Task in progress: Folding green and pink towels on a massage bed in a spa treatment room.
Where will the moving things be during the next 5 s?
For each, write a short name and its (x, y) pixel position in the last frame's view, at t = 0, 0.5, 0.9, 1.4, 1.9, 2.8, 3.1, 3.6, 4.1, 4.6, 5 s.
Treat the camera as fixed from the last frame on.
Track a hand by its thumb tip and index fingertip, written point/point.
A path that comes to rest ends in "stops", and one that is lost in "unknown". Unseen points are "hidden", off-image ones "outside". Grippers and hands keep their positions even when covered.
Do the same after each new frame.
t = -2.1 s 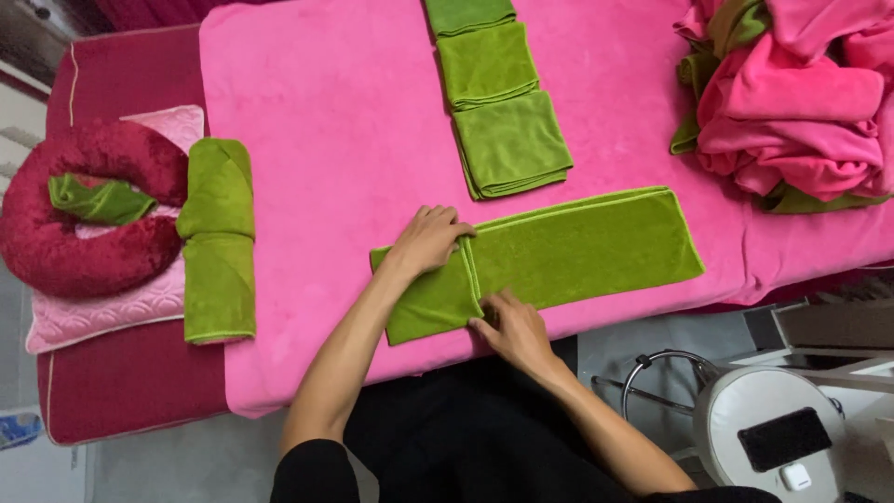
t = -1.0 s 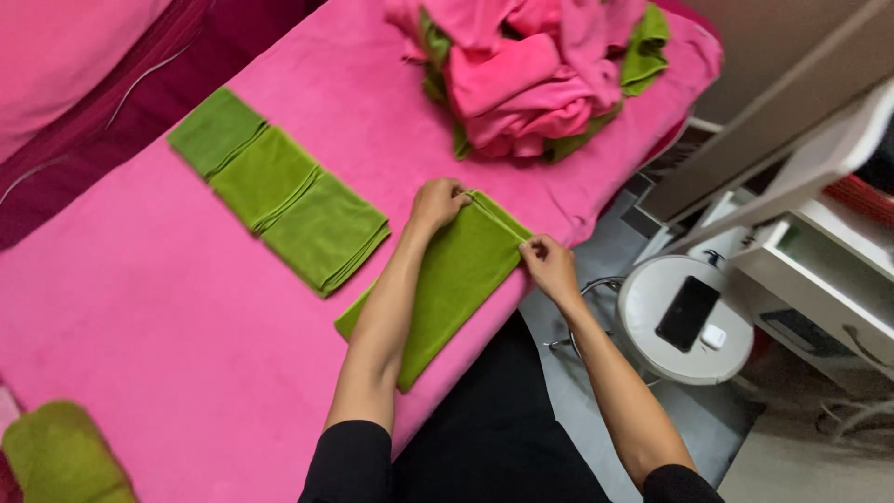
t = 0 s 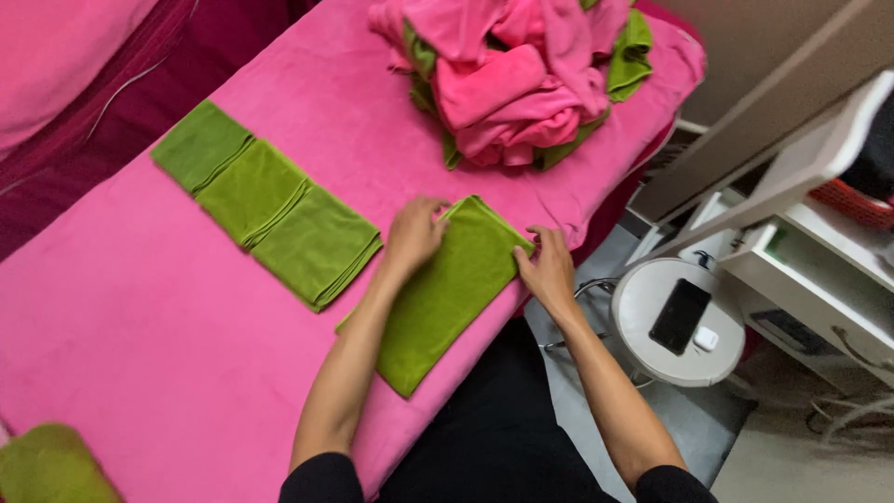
green towel: (444, 291) (432, 295) (428, 302) (438, 300) (445, 308) (147, 377) outside (232, 379) (312, 426) (325, 425) (310, 421)
left hand: (446, 224)/(449, 207) (401, 393)/(396, 389) (395, 410)/(391, 394) (431, 269)/(406, 240) (474, 238)/(484, 220) outside outside (285, 474)/(276, 461) outside (283, 399)/(235, 383) outside/(334, 486)
right hand: (517, 250)/(529, 230) (513, 245)/(515, 235) (505, 248)/(514, 240) (500, 250)/(511, 241) (501, 258)/(502, 244) (103, 252)/(102, 235) (38, 298)/(12, 286) (341, 397)/(329, 402) (420, 458)/(412, 453) (289, 395)/(262, 361) (412, 416)/(358, 422)

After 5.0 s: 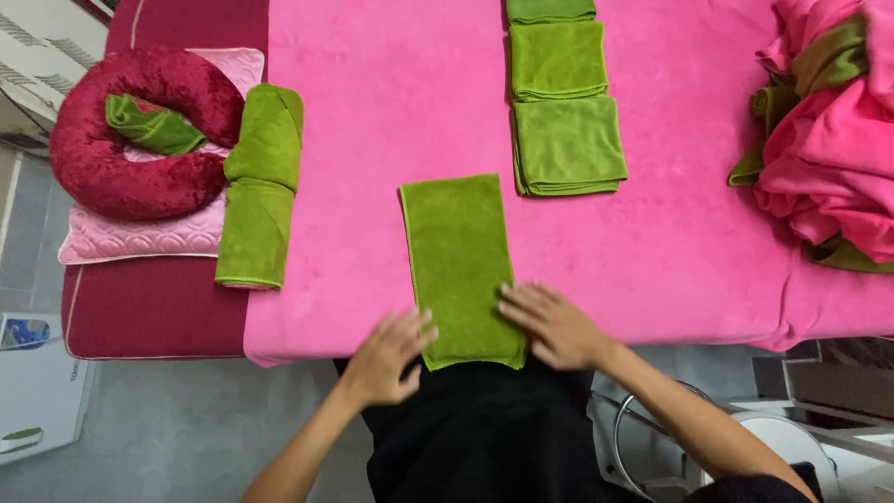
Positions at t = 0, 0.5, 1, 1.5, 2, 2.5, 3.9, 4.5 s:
green towel: (461, 270) (464, 288) (459, 246) (456, 233) (457, 229) (520, 182) outside (581, 34)
left hand: (421, 370)/(441, 329) (417, 362)/(464, 347) (421, 221)/(421, 231) (418, 213)/(392, 191) (446, 230)/(424, 228) (492, 183)/(458, 143) (567, 41)/(555, 10) (490, 234)/(486, 195)
right hand: (531, 341)/(495, 305) (533, 350)/(485, 337) (483, 205)/(485, 200) (488, 190)/(498, 166) (476, 219)/(501, 205) (533, 174)/(549, 152) (572, 32)/(580, 8) (701, 172)/(717, 158)

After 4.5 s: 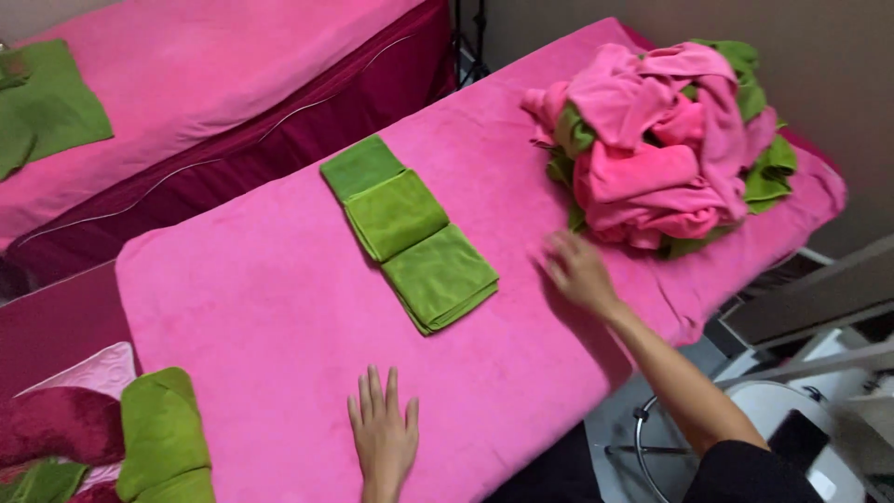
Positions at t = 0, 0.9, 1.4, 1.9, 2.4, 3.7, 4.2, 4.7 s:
bright coral-pink towel: (640, 172) (625, 162) (619, 86) (428, 255) (397, 459) (384, 454) (383, 446) (397, 445)
left hand: (414, 401)/(392, 369) (443, 448)/(426, 417) (445, 449)/(429, 419) (468, 458)/(452, 425) (364, 467)/(359, 476) (412, 458)/(387, 460) (417, 439)/(387, 435) (423, 434)/(413, 439)
right hand: (541, 260)/(544, 245) (654, 141)/(643, 137) outside/(651, 18) (419, 183)/(457, 225) (386, 478)/(346, 431) (394, 424)/(381, 418) (411, 428)/(394, 412) (427, 413)/(422, 396)

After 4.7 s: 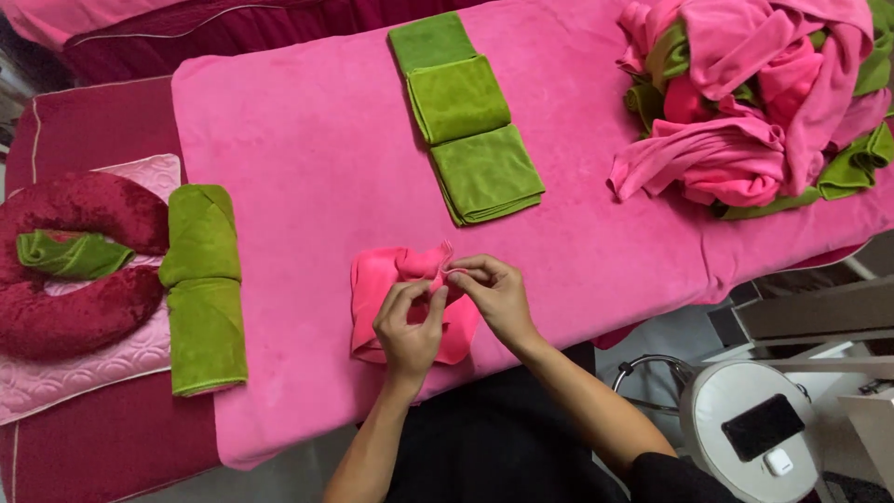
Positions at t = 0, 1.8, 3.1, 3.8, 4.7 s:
bright coral-pink towel: (412, 300) (452, 366) (362, 391) (431, 328) (469, 305)
left hand: (444, 287)/(435, 289) (353, 230)/(344, 216) (278, 274)/(269, 281) (404, 198)/(394, 200) (512, 225)/(505, 216)
right hand: (450, 276)/(448, 261) (457, 194)/(470, 191) (310, 270)/(299, 244) (422, 214)/(418, 190) (530, 187)/(529, 191)

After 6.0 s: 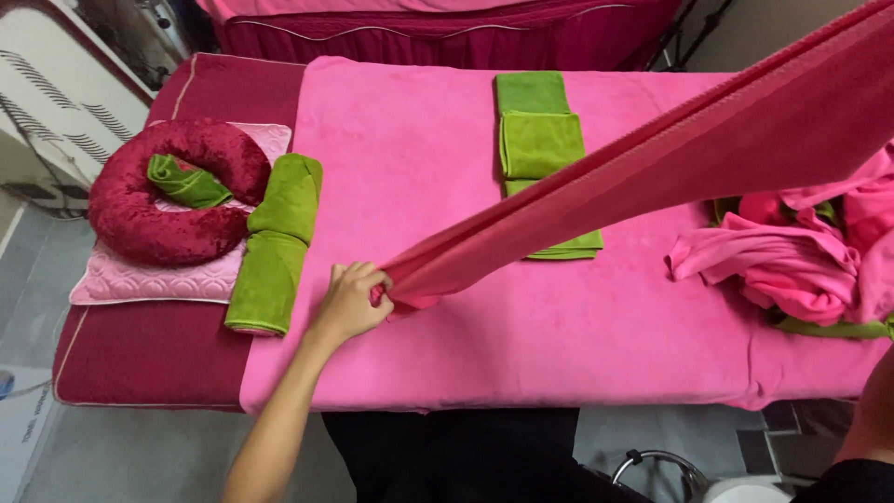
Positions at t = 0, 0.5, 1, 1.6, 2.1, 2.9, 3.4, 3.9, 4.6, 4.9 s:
bright coral-pink towel: (643, 175) (715, 220) (666, 237) (517, 311) (517, 312) (544, 311) (562, 234) (546, 256) (525, 300) (528, 304)
left hand: (385, 301)/(388, 292) (430, 319)/(434, 314) (349, 241)/(353, 236) (323, 356)/(331, 354) (314, 348)/(317, 346) (282, 287)/(277, 280) (281, 223)/(286, 221) (280, 214)/(286, 215) (329, 317)/(334, 307) (349, 284)/(364, 275)

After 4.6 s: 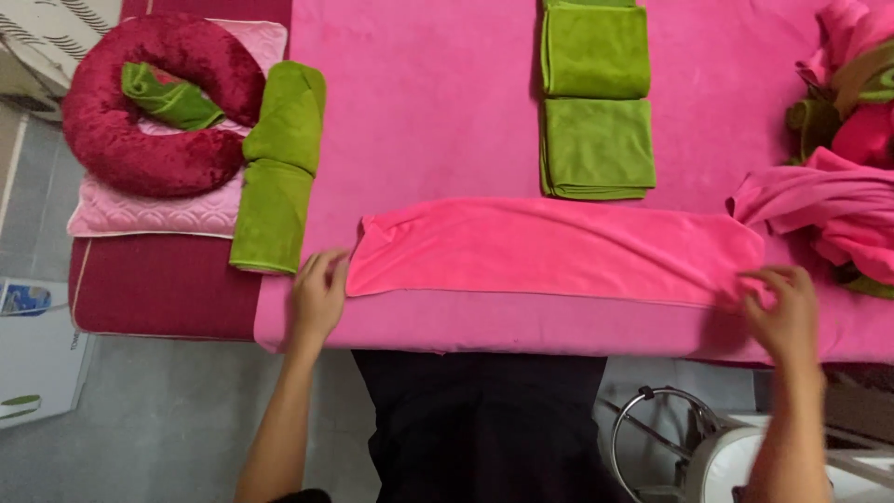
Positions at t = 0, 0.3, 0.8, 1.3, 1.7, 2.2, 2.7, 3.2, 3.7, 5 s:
bright coral-pink towel: (556, 251) (559, 255) (558, 253) (555, 248) (558, 250) (531, 250) (552, 248) stops
left hand: (341, 264)/(347, 252) (362, 227)/(378, 217) (367, 232)/(370, 219) (337, 203)/(340, 190) (346, 204)/(333, 183) (359, 273)/(343, 281) (343, 270)/(332, 265) (352, 284)/(345, 281) (345, 280)/(340, 283) (291, 249)/(285, 251)
right hand: (748, 289)/(740, 272) (515, 262)/(504, 249) (420, 273)/(415, 273) (419, 273)/(414, 272) (431, 274)/(423, 272) (767, 287)/(774, 286) (769, 286)/(785, 285) (742, 295)/(755, 297) (739, 304)/(750, 301) (832, 244)/(831, 262)

